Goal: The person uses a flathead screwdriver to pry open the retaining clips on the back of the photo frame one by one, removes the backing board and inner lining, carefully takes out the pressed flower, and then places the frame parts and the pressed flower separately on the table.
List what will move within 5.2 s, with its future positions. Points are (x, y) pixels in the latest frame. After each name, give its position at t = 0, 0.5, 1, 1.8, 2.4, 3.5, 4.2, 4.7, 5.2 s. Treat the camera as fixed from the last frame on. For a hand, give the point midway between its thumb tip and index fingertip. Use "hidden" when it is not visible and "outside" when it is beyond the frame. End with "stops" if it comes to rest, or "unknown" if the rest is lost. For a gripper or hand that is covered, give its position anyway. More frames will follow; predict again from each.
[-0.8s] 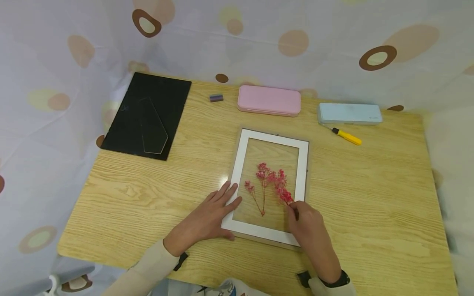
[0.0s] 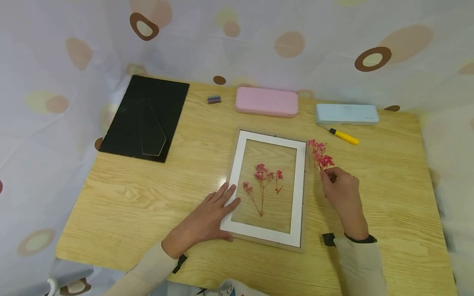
bunch of pink pressed flowers: (321, 156) (319, 135) (311, 120) (308, 116) stops
right hand: (324, 172) (320, 150) (314, 136) (308, 132) (312, 130) (310, 137) (285, 193) (284, 193) (288, 190)

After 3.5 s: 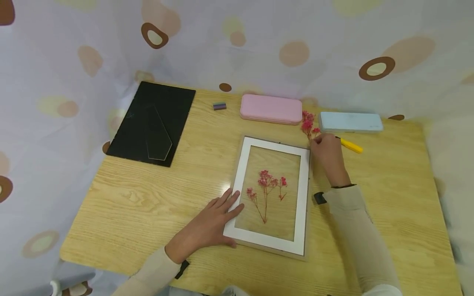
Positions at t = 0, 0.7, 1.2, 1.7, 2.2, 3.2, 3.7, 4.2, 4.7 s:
small pink flower sprig: (283, 186) (283, 186) (283, 185) (284, 183) (299, 161) (309, 121) stops
right hand: (314, 143) (289, 199) (288, 199) (292, 197) (303, 175) (311, 134) (314, 133) (311, 145) (294, 179)

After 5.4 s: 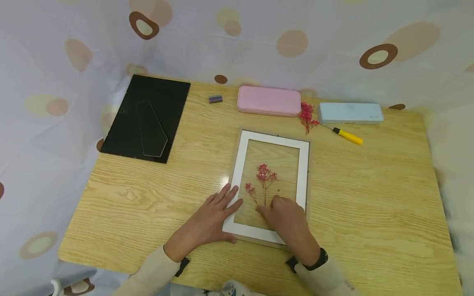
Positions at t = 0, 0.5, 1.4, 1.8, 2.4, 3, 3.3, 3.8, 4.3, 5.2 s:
large branched pink flower sprig: (263, 183) (263, 183) (258, 180) (269, 171) (311, 110) (310, 107) (310, 108) stops
right hand: (270, 210) (268, 211) (273, 210) (282, 200) (312, 141) (314, 133) (313, 133) (315, 135) (304, 188) (305, 191)

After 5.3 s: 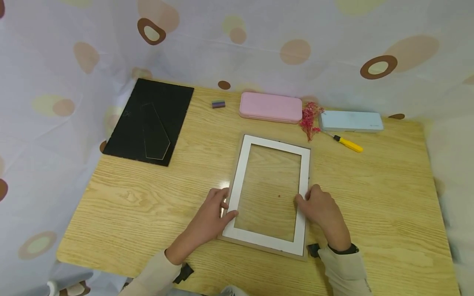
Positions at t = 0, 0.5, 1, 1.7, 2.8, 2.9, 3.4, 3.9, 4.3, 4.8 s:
white mat board: (270, 193) (269, 192) (270, 192) (263, 189) (216, 169) (215, 167) (211, 161) (209, 159) stops
wooden photo frame: (269, 195) (269, 195) (269, 195) (269, 195) (298, 202) stops
clear plastic pane: (269, 194) (269, 194) (269, 194) (269, 194) (298, 201) stops
left hand: (239, 199) (240, 202) (241, 199) (231, 195) (186, 178) (185, 178) (188, 186) (182, 186) (181, 185) (191, 186)
right hand: (306, 197) (307, 197) (306, 197) (312, 196) (340, 198) stops

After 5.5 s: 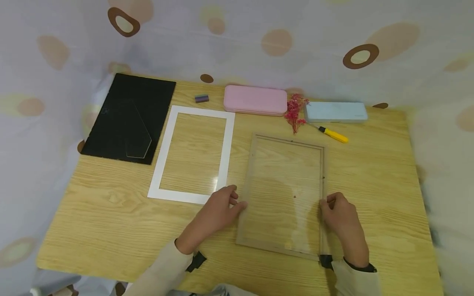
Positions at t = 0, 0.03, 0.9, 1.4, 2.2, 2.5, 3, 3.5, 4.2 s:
wooden photo frame: (284, 195) (284, 195) (279, 196) (277, 192) (266, 187) (262, 189) (262, 191) (267, 191) (271, 194)
clear plastic pane: (284, 194) (284, 194) (280, 195) (278, 192) (266, 187) (262, 188) (262, 187) (266, 189) (269, 191)
left hand: (247, 194) (247, 193) (245, 189) (242, 187) (238, 180) (236, 177) (231, 173) (240, 182) (242, 182)
right hand: (327, 199) (326, 199) (324, 199) (322, 198) (310, 196) (306, 196) (306, 196) (311, 196) (314, 197)

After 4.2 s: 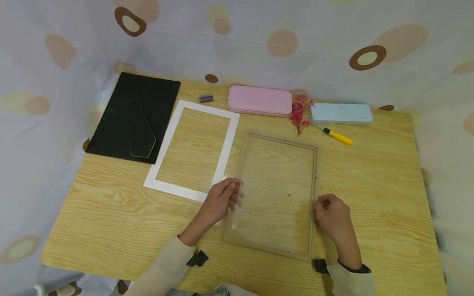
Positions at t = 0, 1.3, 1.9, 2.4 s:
clear plastic pane: (273, 192) (273, 193) (307, 192) (366, 202)
left hand: (246, 183) (246, 189) (248, 222) (246, 222)
right hand: (318, 199) (314, 191) (345, 194) (398, 205)

